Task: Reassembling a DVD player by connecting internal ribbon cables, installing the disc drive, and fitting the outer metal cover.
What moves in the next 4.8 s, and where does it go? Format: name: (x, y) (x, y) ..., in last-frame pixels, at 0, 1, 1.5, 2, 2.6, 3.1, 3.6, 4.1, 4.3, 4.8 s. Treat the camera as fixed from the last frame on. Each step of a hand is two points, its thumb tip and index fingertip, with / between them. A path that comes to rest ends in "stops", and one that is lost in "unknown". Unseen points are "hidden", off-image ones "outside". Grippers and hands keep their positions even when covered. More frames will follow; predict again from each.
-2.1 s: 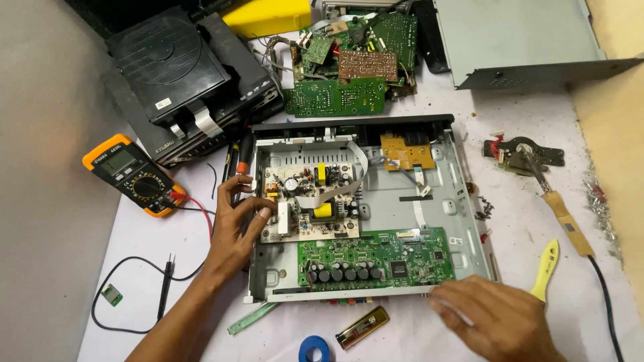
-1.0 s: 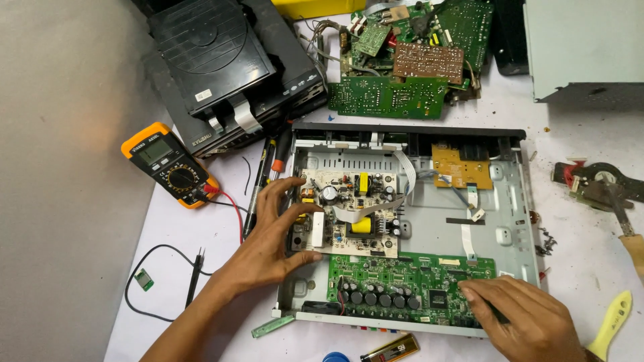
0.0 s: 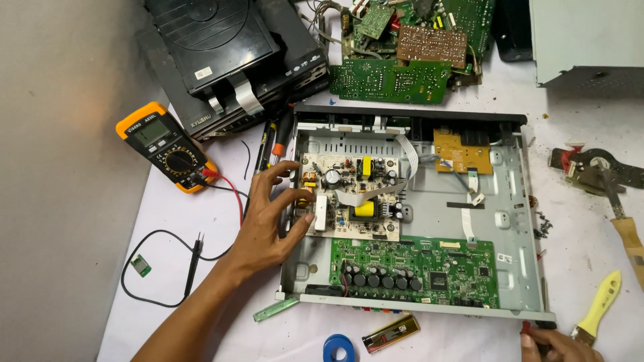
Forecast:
long grey ribbon cable: (387, 189) (372, 153) (362, 162) (359, 174) stops
grey-blue wire bundle with white connector: (456, 176) (456, 176) (456, 176) (451, 176) (444, 185) stops
left hand: (312, 217)/(314, 203) (340, 173)/(340, 165) (305, 176)/(304, 163) (341, 214)/(348, 179) (367, 228)/(381, 217) stops
right hand: (523, 331)/(524, 331) (527, 329)/(522, 327) (539, 315)/(536, 316) (468, 194)/(464, 182) (448, 228)/(446, 218) (453, 223)/(449, 222) (451, 228)/(450, 223) (449, 233)/(445, 209) (448, 240)/(450, 197) (447, 256)/(446, 232)

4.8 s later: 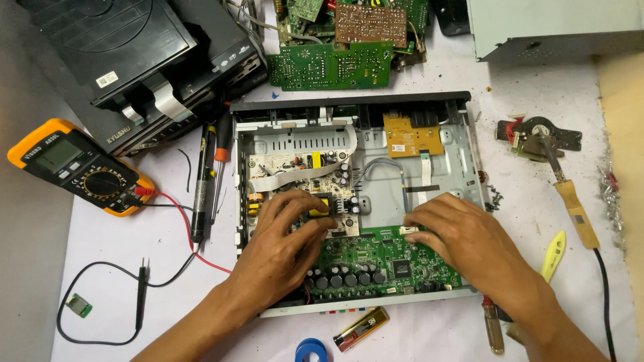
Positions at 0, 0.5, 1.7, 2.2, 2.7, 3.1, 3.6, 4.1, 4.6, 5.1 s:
black disc drive: (117, 33) (117, 33) (117, 33) (117, 33) (117, 33) (117, 33) (107, 13) (105, 5) (259, 67) (500, 191)
left hand: (324, 234)/(333, 223) (325, 235)/(333, 224) (324, 236)/(333, 227) (324, 238)/(333, 226) (326, 242)/(334, 230) (195, 168)/(187, 131) (107, 27)/(27, 19) outside/(79, 17) (218, 68)/(219, 57) (509, 203)/(441, 152)
right hand: (409, 245)/(405, 221) (412, 236)/(403, 220) (410, 243)/(405, 225) (407, 237)/(402, 225) (414, 246)/(407, 225) (453, 266)/(444, 239) (449, 266)/(439, 246) (446, 273)/(441, 258) (452, 268)/(497, 227) (497, 253)/(507, 220)

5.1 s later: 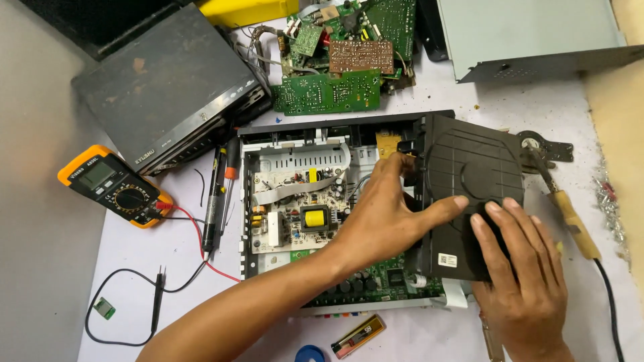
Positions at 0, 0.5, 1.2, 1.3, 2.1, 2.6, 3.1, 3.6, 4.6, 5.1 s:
black disc drive: (471, 196) (471, 193) (413, 191) (412, 191) (406, 192) (405, 196) (404, 195) (404, 195) (405, 189) (403, 185)
grey-blue wire bundle with white connector: (357, 186) (393, 190) hidden hidden hidden hidden hidden hidden hidden hidden
left hand: (462, 201)/(416, 163) (354, 228)/(375, 191) (366, 240)/(378, 217) (363, 241)/(376, 220) (342, 254)/(355, 226) stops
right hand: (470, 253)/(475, 221) (498, 258)/(494, 214) (452, 241)/(412, 195) (450, 241)/(411, 193) (435, 231)/(404, 200) (425, 249)/(400, 206) (424, 249)/(400, 206) (427, 250)/(401, 206) (423, 243)/(402, 199) (421, 235)/(402, 197)

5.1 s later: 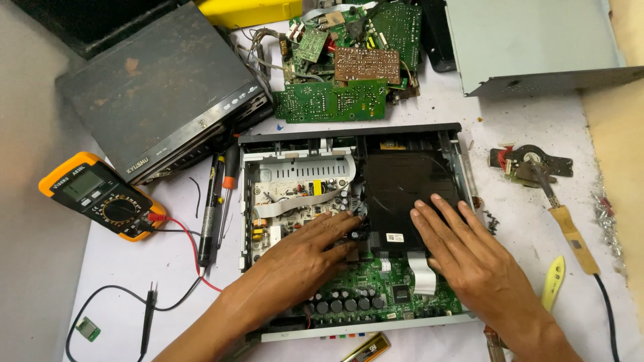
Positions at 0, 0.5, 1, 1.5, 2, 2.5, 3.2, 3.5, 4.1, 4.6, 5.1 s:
left hand: (346, 267)/(358, 244) (346, 267)/(358, 245) (348, 268)/(359, 244) (346, 267)/(358, 244) (346, 266)/(359, 244) (356, 272)/(372, 229) stops
right hand: (429, 252)/(413, 214) (440, 245)/(416, 217) (436, 247)/(418, 222) (431, 252)/(414, 219) (444, 247)/(411, 217) (464, 242)/(416, 216) (457, 239)/(413, 212) (438, 250)/(412, 215) (462, 240)/(413, 213) (464, 240)/(414, 213) (451, 244)/(414, 210)

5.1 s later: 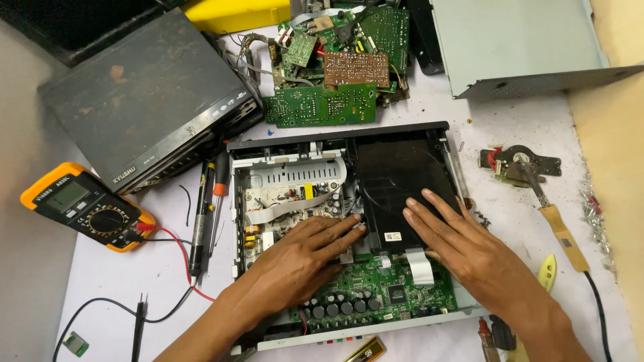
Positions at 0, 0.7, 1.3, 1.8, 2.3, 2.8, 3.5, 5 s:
right hand: (443, 246)/(405, 213) (444, 245)/(407, 212) (448, 241)/(405, 217) (442, 225)/(454, 184) (436, 216)/(446, 184) (439, 211)/(445, 181) (433, 252)/(427, 191) (446, 252)/(425, 218)

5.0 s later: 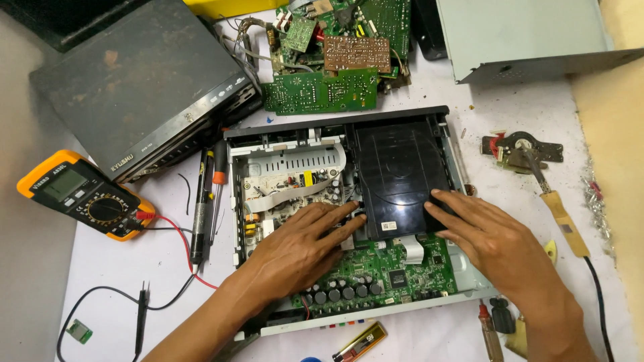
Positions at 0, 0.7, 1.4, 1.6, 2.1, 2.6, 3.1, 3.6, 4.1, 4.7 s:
black-handled screwdriver: (502, 314) (502, 314) (502, 314) (502, 314) (502, 314) (502, 314) (502, 314) (518, 294) (551, 222) (500, 204)
left hand: (342, 254)/(363, 217) (327, 251)/(336, 220) (264, 243)/(258, 246) (257, 250)/(245, 255) (238, 254)/(227, 249) (227, 257)/(207, 231) (219, 255)/(217, 235) (221, 265)/(211, 236) (241, 241)/(237, 227) (248, 236)/(250, 232)
right hand: (448, 237)/(428, 204) (453, 247)/(427, 218) (440, 260)/(426, 220) (456, 286)/(430, 241) (460, 302)/(419, 237) (492, 281)/(490, 252) (512, 302)/(512, 281) (520, 299)/(522, 288) (527, 215)/(533, 206) (484, 200)/(489, 193)

